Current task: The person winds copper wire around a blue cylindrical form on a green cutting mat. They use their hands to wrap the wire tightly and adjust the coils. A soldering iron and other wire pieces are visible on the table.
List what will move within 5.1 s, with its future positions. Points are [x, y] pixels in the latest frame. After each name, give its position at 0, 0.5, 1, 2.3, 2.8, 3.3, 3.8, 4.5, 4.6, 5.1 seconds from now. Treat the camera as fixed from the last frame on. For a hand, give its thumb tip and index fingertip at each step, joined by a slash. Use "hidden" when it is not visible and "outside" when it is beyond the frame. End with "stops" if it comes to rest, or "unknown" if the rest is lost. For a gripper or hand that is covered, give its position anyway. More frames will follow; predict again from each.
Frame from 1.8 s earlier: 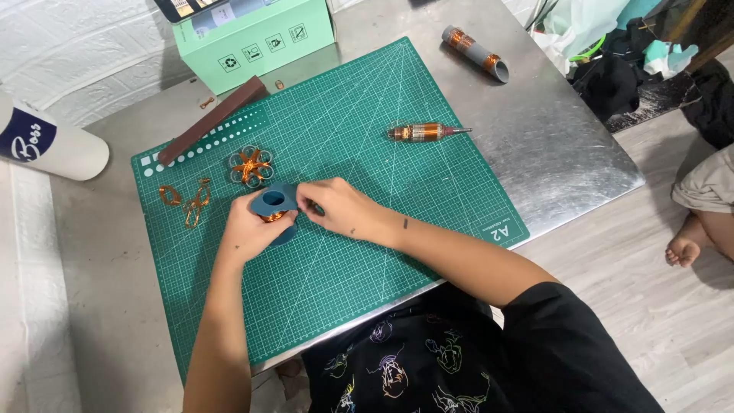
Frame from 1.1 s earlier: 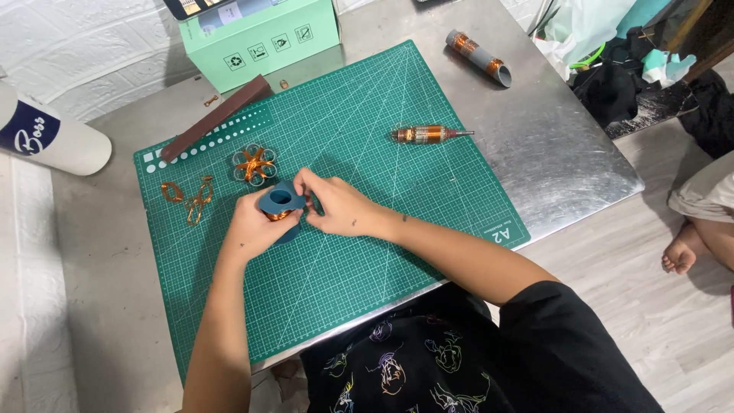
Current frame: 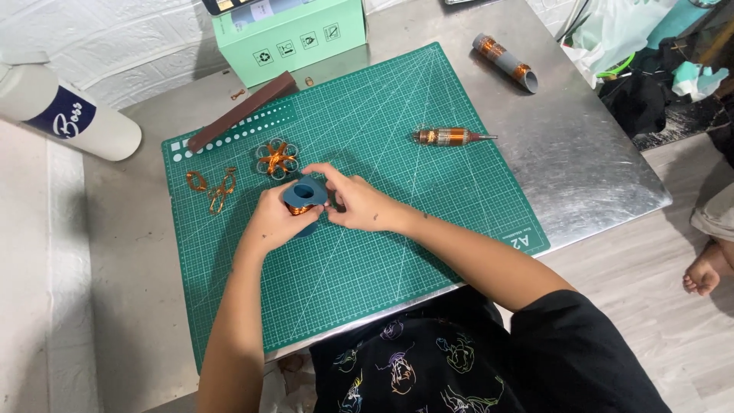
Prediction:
right hand: [332, 213]/[307, 173] [261, 66]/[251, 20] [244, 11]/outside [249, 9]/outside [293, 138]/[284, 123] [349, 197]/[331, 177] [335, 218]/[318, 175] [346, 219]/[316, 173] [347, 217]/[319, 171] [336, 205]/[334, 202]

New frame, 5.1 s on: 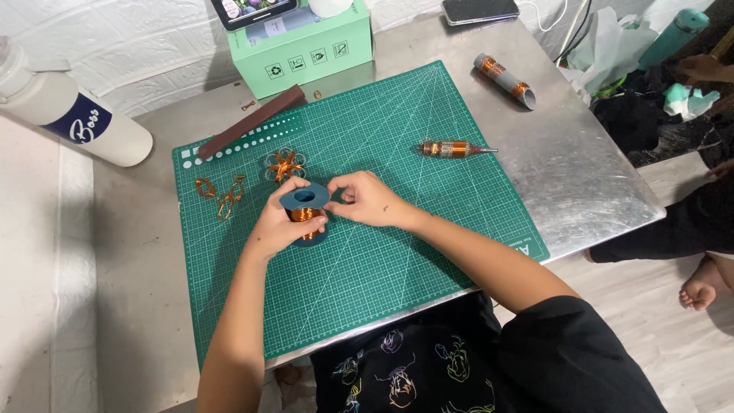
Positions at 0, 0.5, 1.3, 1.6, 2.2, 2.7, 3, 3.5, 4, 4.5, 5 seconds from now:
blue spool of copper wire: [306, 213] [295, 204] [307, 203] [303, 202] [307, 205] [312, 206] [315, 224] [329, 194] [340, 170] [341, 168] [346, 160]
left hand: [325, 220]/[317, 199] [320, 206]/[314, 195] [322, 204]/[320, 198] [323, 204]/[317, 198] [332, 212]/[323, 193] [332, 214]/[322, 207] [331, 238]/[328, 231] [297, 202]/[305, 174] [336, 198]/[331, 184] [334, 199]/[315, 195] [340, 200]/[311, 195]
right hand: [329, 207]/[328, 204] [336, 207]/[331, 206] [331, 214]/[335, 203] [332, 215]/[332, 204] [329, 204]/[326, 205] [328, 212]/[311, 167] [331, 228]/[304, 221] [331, 208]/[322, 172] [335, 186]/[337, 157] [335, 184]/[339, 154] [340, 178]/[344, 146]

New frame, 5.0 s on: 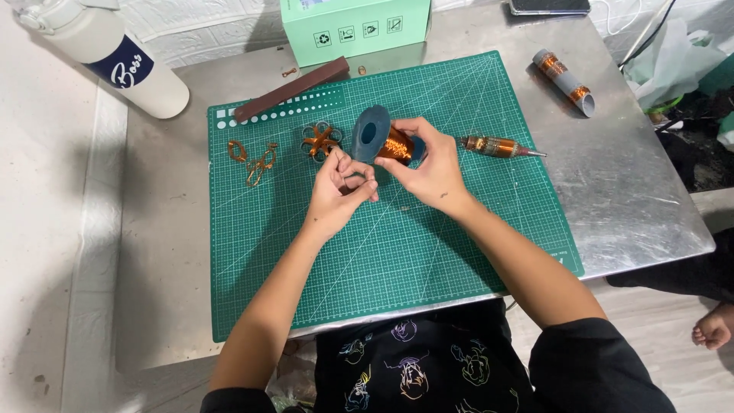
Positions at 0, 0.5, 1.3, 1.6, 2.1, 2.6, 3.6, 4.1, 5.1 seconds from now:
blue spool of copper wire: [390, 142] [380, 152] [391, 137] [410, 119] [388, 142] [389, 142] [440, 93] [379, 162] [339, 173]
left hand: [375, 183]/[347, 173] [369, 176]/[350, 165] [374, 187]/[350, 175] [379, 196]/[356, 181] [380, 182]/[360, 166] [372, 185]/[346, 169] [395, 217]/[378, 198] [362, 179]/[341, 137] [355, 186]/[346, 156]
right hand: [380, 160]/[390, 127] [372, 168]/[382, 136] [382, 154]/[391, 123] [397, 135]/[413, 103] [379, 158]/[390, 127] [379, 160]/[391, 125] [422, 108]/[446, 79] [384, 172]/[377, 150] [371, 185]/[365, 182]

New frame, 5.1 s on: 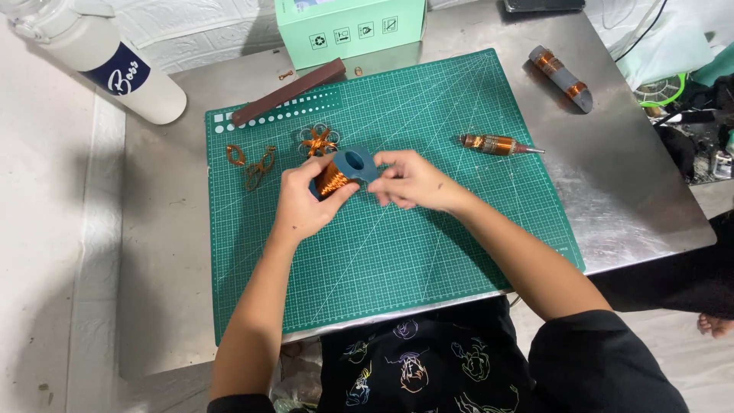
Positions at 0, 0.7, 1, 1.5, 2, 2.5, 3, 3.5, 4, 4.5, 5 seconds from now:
blue spool of copper wire: [338, 176] [354, 208] [371, 214] [325, 169] [325, 166] [326, 165] [329, 167] [330, 168] [329, 169] [340, 178] [361, 225]
left hand: [355, 187]/[345, 158] [360, 224]/[349, 191] [382, 215]/[374, 199] [342, 177]/[332, 173] [341, 171]/[338, 164] [341, 170]/[339, 161] [344, 173]/[340, 166] [344, 174]/[343, 165] [343, 174]/[342, 153] [358, 183]/[349, 178] [371, 243]/[379, 214]
right hand: [371, 186]/[365, 184] [372, 190]/[368, 196] [377, 180]/[368, 177] [364, 189]/[371, 196] outside outside outside [343, 0]/outside [357, 90]/[344, 88] [377, 202]/[375, 216] [387, 193]/[382, 210]

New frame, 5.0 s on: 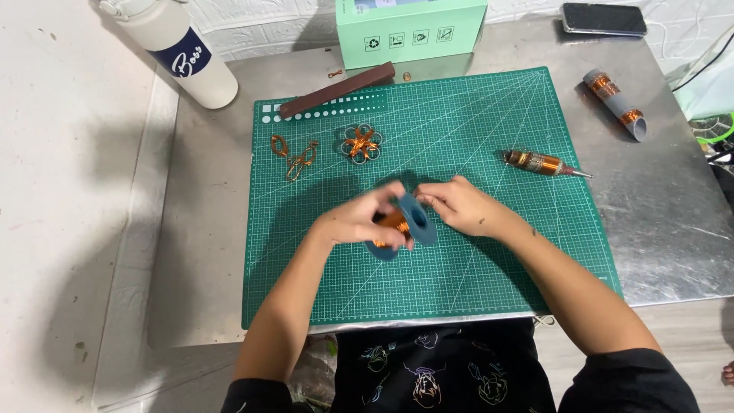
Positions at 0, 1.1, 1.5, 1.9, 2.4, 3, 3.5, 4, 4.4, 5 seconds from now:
blue spool of copper wire: [398, 225] [376, 186] [397, 238] [405, 241] [399, 190] [394, 190] [385, 189] [375, 184] [370, 178] [363, 171]
left hand: [406, 243]/[416, 216] [377, 185]/[381, 165] [406, 253]/[405, 226] [410, 249]/[412, 229] [408, 188]/[410, 183] [415, 181]/[407, 184] [407, 187]/[406, 182] [397, 185]/[397, 181] [394, 176]/[395, 173] [384, 169]/[379, 161]
right hand: [423, 197]/[417, 213] [420, 202]/[423, 216] [410, 205]/[410, 218] [407, 204]/[408, 202] [420, 191]/[420, 182] [412, 189]/[410, 183] [412, 190]/[408, 186] [423, 173]/[414, 159] [426, 171]/[420, 158] [411, 199]/[416, 202]

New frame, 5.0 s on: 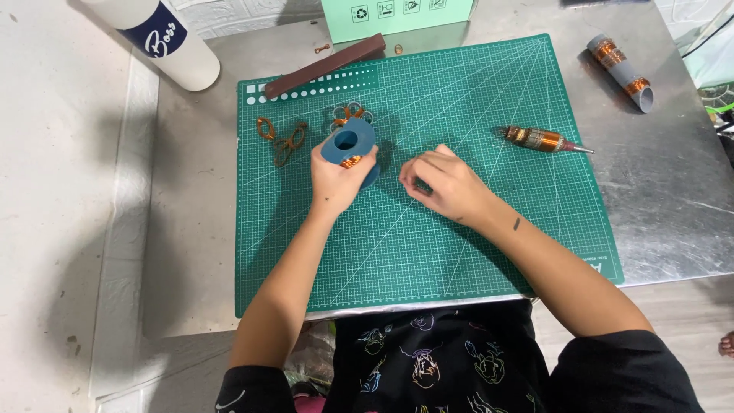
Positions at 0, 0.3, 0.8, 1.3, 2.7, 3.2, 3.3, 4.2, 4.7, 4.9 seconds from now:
blue spool of copper wire: [352, 154] [340, 149] [360, 161] [354, 156] [356, 158] [345, 151] [332, 147] [319, 145] [365, 165] [362, 162]
left hand: [374, 151]/[369, 142] [360, 145]/[357, 138] [379, 157]/[377, 154] [372, 152]/[370, 155] [372, 161]/[367, 162] [361, 156]/[358, 152] [350, 149]/[347, 145] [341, 147]/[337, 138] [379, 170]/[380, 164] [380, 164]/[377, 163]
right hand: [403, 182]/[408, 185] [410, 173]/[409, 173] [403, 168]/[406, 162] [403, 175]/[402, 175] [400, 188]/[397, 187] [401, 195]/[400, 195] [402, 195]/[400, 196] [410, 209]/[392, 161] [397, 201]/[389, 165] [397, 192]/[391, 169]

